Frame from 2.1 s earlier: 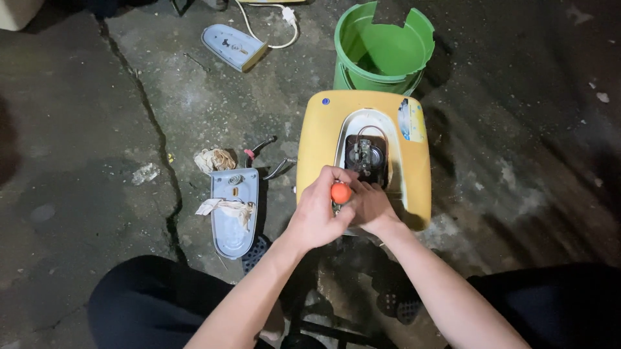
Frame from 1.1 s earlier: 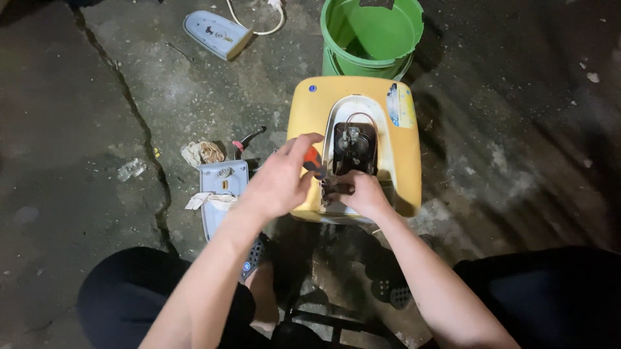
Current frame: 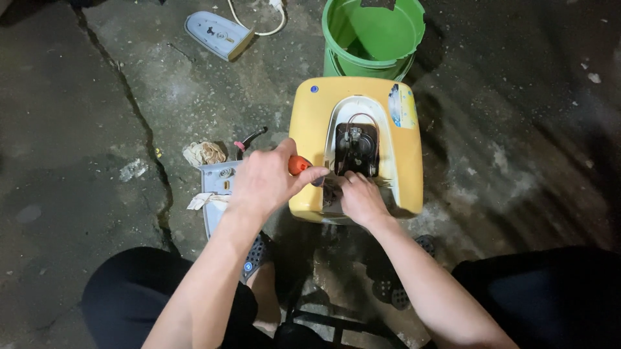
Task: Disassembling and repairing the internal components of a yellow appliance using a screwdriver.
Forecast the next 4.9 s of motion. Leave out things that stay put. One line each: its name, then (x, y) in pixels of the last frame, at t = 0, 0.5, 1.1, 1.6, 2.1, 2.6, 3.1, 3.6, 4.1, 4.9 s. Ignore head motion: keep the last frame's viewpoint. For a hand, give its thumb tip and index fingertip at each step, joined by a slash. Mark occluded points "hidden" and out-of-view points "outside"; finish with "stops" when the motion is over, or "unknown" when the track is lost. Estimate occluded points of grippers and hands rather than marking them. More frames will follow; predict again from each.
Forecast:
orange and blue handled screwdriver: (307, 171) (331, 165) (342, 169) (345, 164) (348, 158) (351, 150) (272, 76) (283, 118) (292, 141) (226, 186)
left hand: (325, 171)/(291, 169) (328, 178)/(336, 157) (349, 183)/(337, 148) (351, 177)/(367, 151) (355, 178)/(350, 148) (352, 163)/(352, 135) (266, 48)/(212, 6) (299, 126)/(300, 113) (316, 153)/(309, 146) (232, 188)/(227, 185)
right hand: (343, 194)/(340, 184) (346, 203)/(339, 183) (338, 197)/(344, 192) (342, 193)/(346, 190) (343, 190)/(347, 195) (345, 177)/(345, 184) (354, 132)/(350, 128) (337, 136)/(337, 106) (327, 147)/(328, 104) (412, 173)/(402, 137)

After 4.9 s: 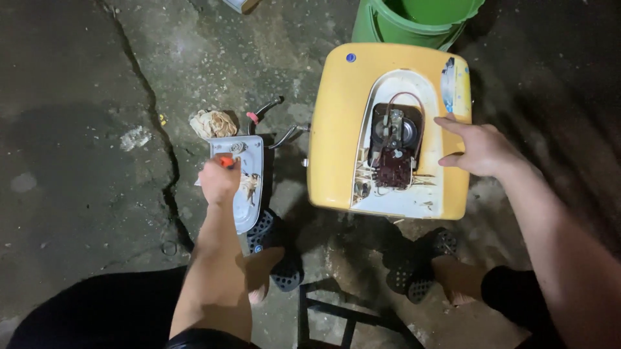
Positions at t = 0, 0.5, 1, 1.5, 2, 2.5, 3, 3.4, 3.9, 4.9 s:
orange and blue handled screwdriver: (228, 163) (239, 63) (416, 91) (414, 61) (317, 60) (313, 67) (318, 73) (371, 118) (455, 137) (359, 152)
left hand: (235, 165)/(228, 161) (254, 58)/(231, 30) (418, 107)/(413, 6) (404, 105)/(444, 13) (320, 100)/(333, 17) (316, 110)/(329, 26) (324, 115)/(335, 33) (368, 151)/(392, 88) (438, 157)/(467, 114) (375, 157)/(371, 114)
right hand: (447, 165)/(441, 119) (429, 147)/(425, 108) (410, 160)/(404, 156) (410, 192)/(424, 189) (382, 186)/(375, 177) (387, 194)/(356, 177) (380, 201)/(354, 185) (380, 207)/(356, 180) (390, 251)/(389, 220) (370, 229)/(380, 218)

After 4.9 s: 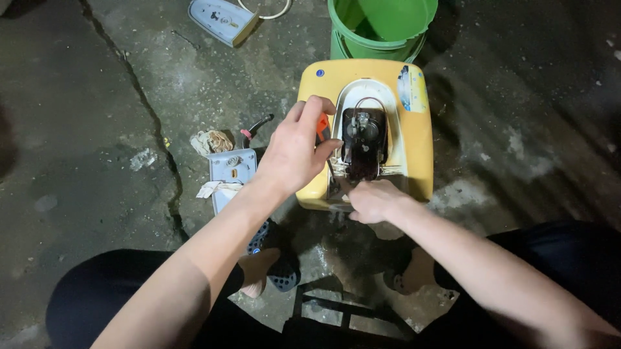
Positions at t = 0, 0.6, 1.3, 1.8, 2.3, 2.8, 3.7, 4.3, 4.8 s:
orange and blue handled screwdriver: (325, 141) (334, 143) hidden hidden hidden hidden hidden (369, 166) (374, 160)
left hand: (338, 144)/(330, 110) (345, 156)/(345, 122) (361, 176)/(372, 158) (348, 183)/(380, 159) (347, 181)/(374, 158) (349, 184)/(365, 155) (358, 171)/(361, 153) (368, 177)/(366, 150) (362, 177)/(362, 147)
right hand: (354, 217)/(364, 208) (365, 226)/(364, 204) (352, 199)/(346, 192) (352, 202)/(349, 196) (352, 204)/(353, 197) (352, 208)/(356, 200) (399, 176)/(408, 171) unknown

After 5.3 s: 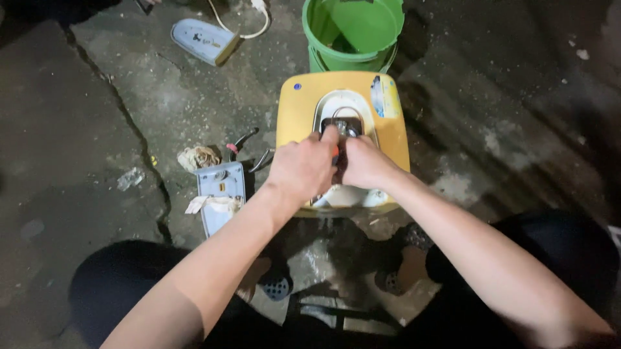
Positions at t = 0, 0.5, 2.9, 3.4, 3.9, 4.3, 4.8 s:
orange and blue handled screwdriver: (335, 155) (338, 154) (339, 179) hidden hidden hidden hidden
left hand: (330, 170)/(324, 144) (337, 165)/(330, 146) (339, 178)/(331, 162) (340, 177)/(332, 161) (341, 172)/(339, 158) (341, 175)/(333, 157) (339, 165)/(327, 146)

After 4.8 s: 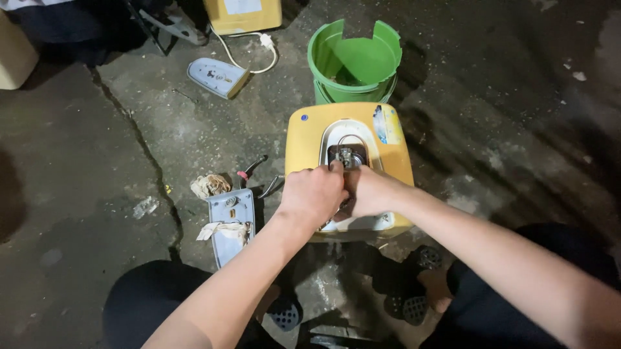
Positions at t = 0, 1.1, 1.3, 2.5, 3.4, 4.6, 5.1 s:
left hand: (340, 192)/(328, 174) (343, 193)/(344, 166) (334, 193)/(352, 174) (337, 185)/(313, 193) (330, 199)/(332, 170) (347, 197)/(319, 189) (347, 197)/(319, 193)
right hand: (338, 217)/(345, 201) (339, 206)/(343, 197) (339, 220)/(341, 208) (353, 255)/(338, 221) (362, 244)/(358, 227) (359, 241)/(347, 226) (361, 249)/(348, 226)

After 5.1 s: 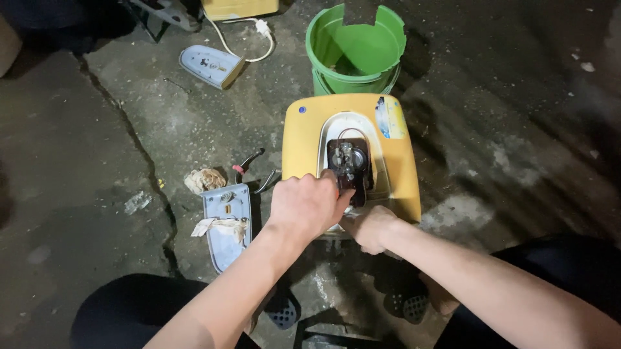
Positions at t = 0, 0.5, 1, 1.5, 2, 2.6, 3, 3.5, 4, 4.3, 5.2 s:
left hand: (347, 197)/(318, 193) (348, 196)/(319, 193) (345, 200)/(322, 182) (336, 204)/(332, 180) (342, 190)/(310, 188) (350, 198)/(334, 192) (334, 211)/(332, 194) (332, 202)/(335, 183) (338, 200)/(336, 185) (338, 196)/(337, 184) (322, 212)/(338, 180)
right hand: (361, 247)/(348, 223) (361, 253)/(357, 231) (362, 248)/(342, 226) (359, 251)/(339, 225) (359, 253)/(344, 230) (357, 253)/(335, 223) (355, 254)/(350, 233) (355, 252)/(346, 230) (360, 254)/(359, 239) (358, 252)/(355, 237) (350, 232)/(349, 223)

